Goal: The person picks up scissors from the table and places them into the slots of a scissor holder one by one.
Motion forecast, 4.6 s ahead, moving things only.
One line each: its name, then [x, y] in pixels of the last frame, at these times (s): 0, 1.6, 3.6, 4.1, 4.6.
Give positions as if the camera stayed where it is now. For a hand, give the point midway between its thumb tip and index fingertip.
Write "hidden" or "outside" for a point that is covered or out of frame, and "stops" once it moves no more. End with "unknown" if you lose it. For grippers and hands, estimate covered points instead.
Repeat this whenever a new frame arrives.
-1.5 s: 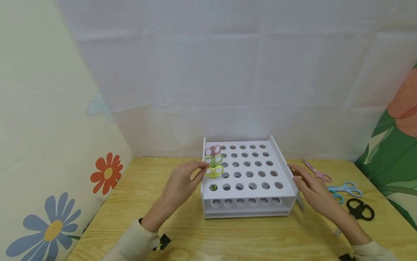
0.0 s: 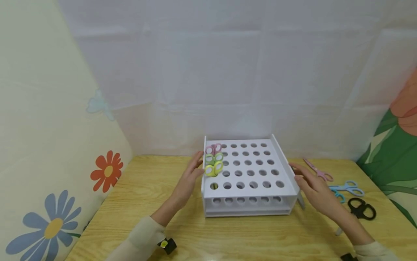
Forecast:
right hand: [285, 169] [310, 176] unknown

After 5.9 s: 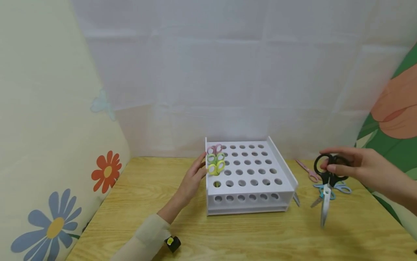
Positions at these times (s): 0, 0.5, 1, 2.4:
black-handled scissors: [328, 186] [302, 166] [285, 144] [255, 148]
right hand: [316, 157] [300, 141] [287, 128] [247, 136]

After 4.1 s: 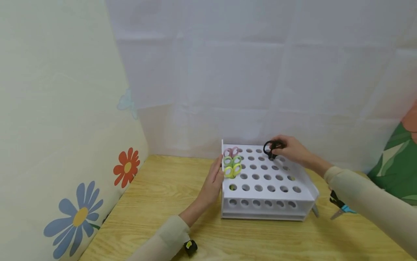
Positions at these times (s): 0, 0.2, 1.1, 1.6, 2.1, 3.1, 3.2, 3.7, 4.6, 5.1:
right hand: [264, 147] [267, 146] [302, 152] [322, 161] [343, 173] [363, 197] [362, 197] [356, 196] [353, 197] [350, 194]

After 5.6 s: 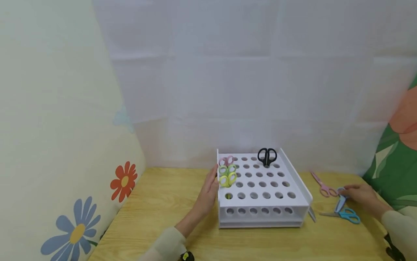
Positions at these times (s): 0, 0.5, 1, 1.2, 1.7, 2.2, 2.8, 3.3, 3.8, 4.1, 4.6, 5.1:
pale blue scissors with blade cover: [346, 197] [343, 192] [334, 180] [330, 175] [318, 160] [299, 153] [276, 150] [273, 161] [270, 169] stops

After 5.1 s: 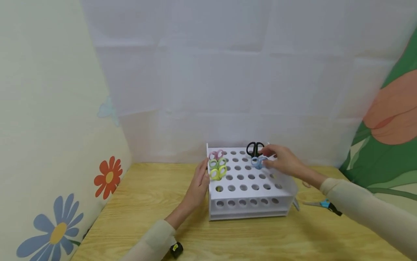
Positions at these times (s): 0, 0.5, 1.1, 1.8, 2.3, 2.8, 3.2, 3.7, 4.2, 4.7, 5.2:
turquoise-handled scissors: [321, 204] [321, 204] [321, 204] [321, 204] [321, 204] [324, 206] [326, 207] [324, 207] [323, 207] [324, 208] [328, 210]
right hand: [255, 158] [275, 158] [295, 168] [314, 195] [322, 203] unknown

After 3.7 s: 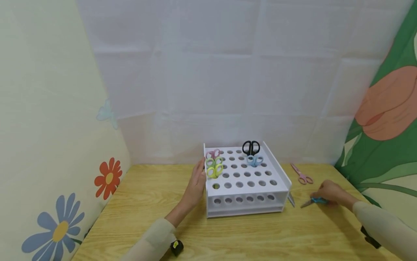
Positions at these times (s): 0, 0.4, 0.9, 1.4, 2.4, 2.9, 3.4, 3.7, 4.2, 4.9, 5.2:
turquoise-handled scissors: [314, 200] [314, 200] [315, 201] [319, 202] [315, 186] [309, 173] [291, 163] [284, 159] [273, 153] [262, 161] [260, 165]
right hand: [310, 197] [308, 197] [306, 196] [307, 192] [303, 176] [295, 161] [281, 151] [277, 146] [271, 143] [258, 153] [255, 157]

